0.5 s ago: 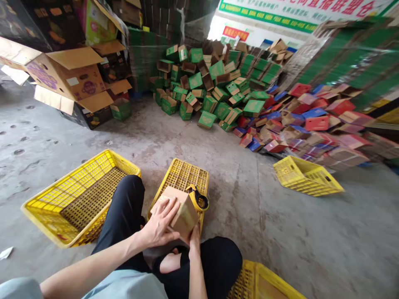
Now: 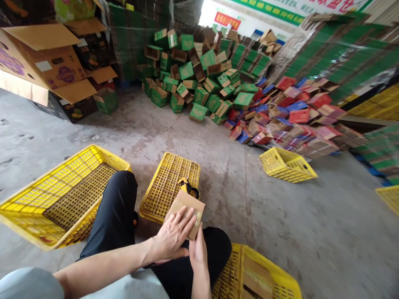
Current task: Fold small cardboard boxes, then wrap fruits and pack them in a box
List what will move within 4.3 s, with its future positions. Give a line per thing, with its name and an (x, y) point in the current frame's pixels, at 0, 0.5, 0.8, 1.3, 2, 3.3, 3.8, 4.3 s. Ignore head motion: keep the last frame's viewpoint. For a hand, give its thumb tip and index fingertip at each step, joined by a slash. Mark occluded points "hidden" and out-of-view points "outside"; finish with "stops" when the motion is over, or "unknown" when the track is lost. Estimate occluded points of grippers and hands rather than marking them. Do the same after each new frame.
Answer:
small brown cardboard box: (186, 216) (190, 217) (189, 218) (176, 207) (176, 203) (176, 206) stops
left hand: (186, 254)/(196, 217) (186, 243)/(190, 215) (185, 240)/(179, 202) (171, 228)/(169, 196) (164, 221)/(167, 194) (176, 219)/(182, 201) (177, 222)/(184, 201) (179, 225)/(183, 201)
right hand: (197, 224)/(192, 216) (202, 222)/(205, 214) (202, 221)/(207, 213) (182, 209)/(189, 199) (165, 202)/(166, 191) unknown

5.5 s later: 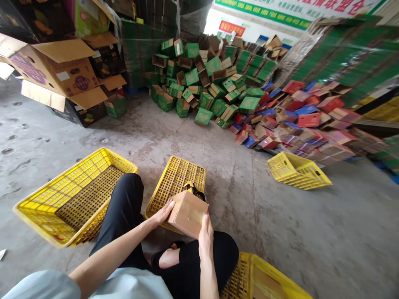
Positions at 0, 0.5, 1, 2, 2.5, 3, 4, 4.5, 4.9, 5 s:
small brown cardboard box: (188, 213) (190, 227) (173, 224) (172, 219) (171, 221) (172, 221) (173, 221) (167, 210) (172, 217) (175, 216)
left hand: (172, 202)/(173, 200) (175, 208)/(171, 209) (155, 206)/(154, 203) (157, 210)/(155, 199) (158, 210)/(156, 200) (158, 206)/(157, 198) (156, 206)/(157, 203) (168, 227)/(168, 200) (187, 246)/(184, 213) (190, 250)/(186, 213)
right hand: (207, 214)/(205, 208) (220, 241)/(216, 233) (200, 227)/(190, 221) (195, 224)/(199, 218) (185, 225)/(194, 218) (158, 216)/(166, 205) (193, 224)/(199, 222) (188, 219)/(190, 211) unknown

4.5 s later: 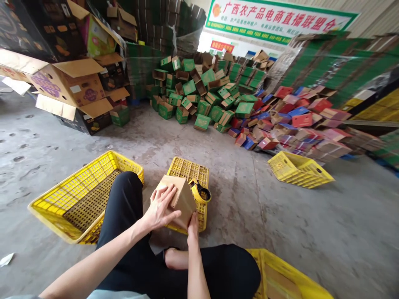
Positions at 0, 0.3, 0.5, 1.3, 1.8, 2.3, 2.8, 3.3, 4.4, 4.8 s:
small brown cardboard box: (176, 202) (182, 203) (185, 203) (196, 208) (197, 208) (198, 206) (195, 211) (202, 223) (183, 211) (184, 211)
left hand: (179, 212)/(177, 188) (199, 228)/(193, 200) (202, 231)/(195, 201) (202, 228)/(196, 202) (195, 220)/(189, 195) (191, 213)/(185, 193) (175, 200)/(183, 200) (182, 210)/(182, 214) (168, 208)/(162, 195) (161, 203)/(161, 195)

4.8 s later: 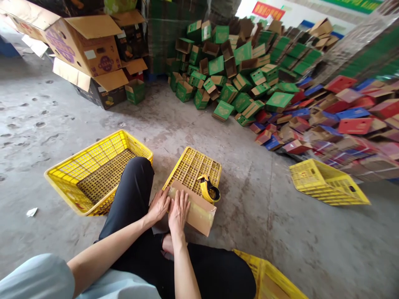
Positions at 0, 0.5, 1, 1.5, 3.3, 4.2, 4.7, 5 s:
small brown cardboard box: (190, 209) (190, 209) (190, 209) (188, 207) (193, 219) (195, 220) (198, 214) (198, 215)
left hand: (168, 196)/(169, 187) (168, 196)/(169, 187) (175, 204)/(173, 189) (193, 226)/(193, 206) (201, 252)/(213, 226) (186, 244)/(190, 209) (194, 236)/(191, 199) (193, 238)/(187, 198)
right hand: (173, 201)/(178, 191) (171, 197)/(173, 187) (179, 212)/(183, 200) (200, 221)/(209, 213) (213, 227)/(213, 213) (206, 225)/(214, 211) (194, 217)/(200, 203) (199, 218)/(210, 206)

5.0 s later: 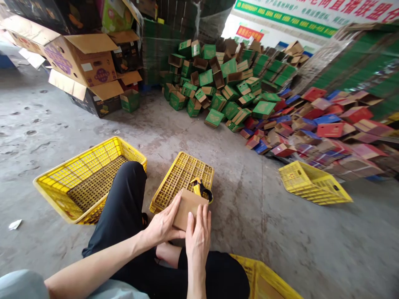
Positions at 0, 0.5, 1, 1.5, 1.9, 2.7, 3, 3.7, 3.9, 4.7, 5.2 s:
small brown cardboard box: (190, 213) (198, 229) (184, 216) (184, 211) stops
left hand: (185, 236)/(179, 197) (180, 210)/(180, 211) (163, 194)/(162, 199) (165, 197)/(164, 188) (175, 211)/(177, 196) (164, 193)/(165, 188) (162, 191)/(166, 189) (180, 214)/(179, 198) (187, 223)/(187, 205) (169, 203)/(163, 187) (173, 197)/(167, 188)
right hand: (190, 216)/(201, 204) (222, 246)/(227, 232) unknown

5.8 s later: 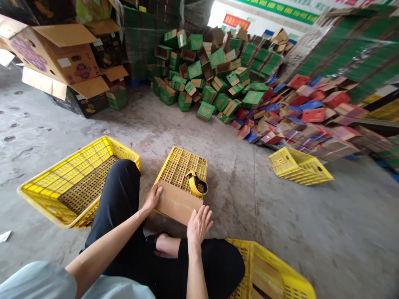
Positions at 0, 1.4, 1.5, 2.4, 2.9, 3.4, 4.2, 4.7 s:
small brown cardboard box: (178, 204) (178, 204) (178, 204) (188, 203) (196, 210) (192, 203) (189, 197) (188, 196)
left hand: (162, 186)/(161, 182) (165, 189)/(164, 185) (163, 186)/(163, 184) (203, 222)/(203, 201) (190, 209)/(190, 193) (188, 207)/(186, 187) (177, 203)/(180, 185) (174, 191)/(179, 181)
right hand: (196, 211)/(203, 205) (196, 211)/(203, 206) (196, 210)/(204, 206) (199, 211)/(206, 199) (211, 213)/(214, 205) (198, 209)/(206, 199) (176, 207)/(179, 191) (173, 197)/(176, 182)

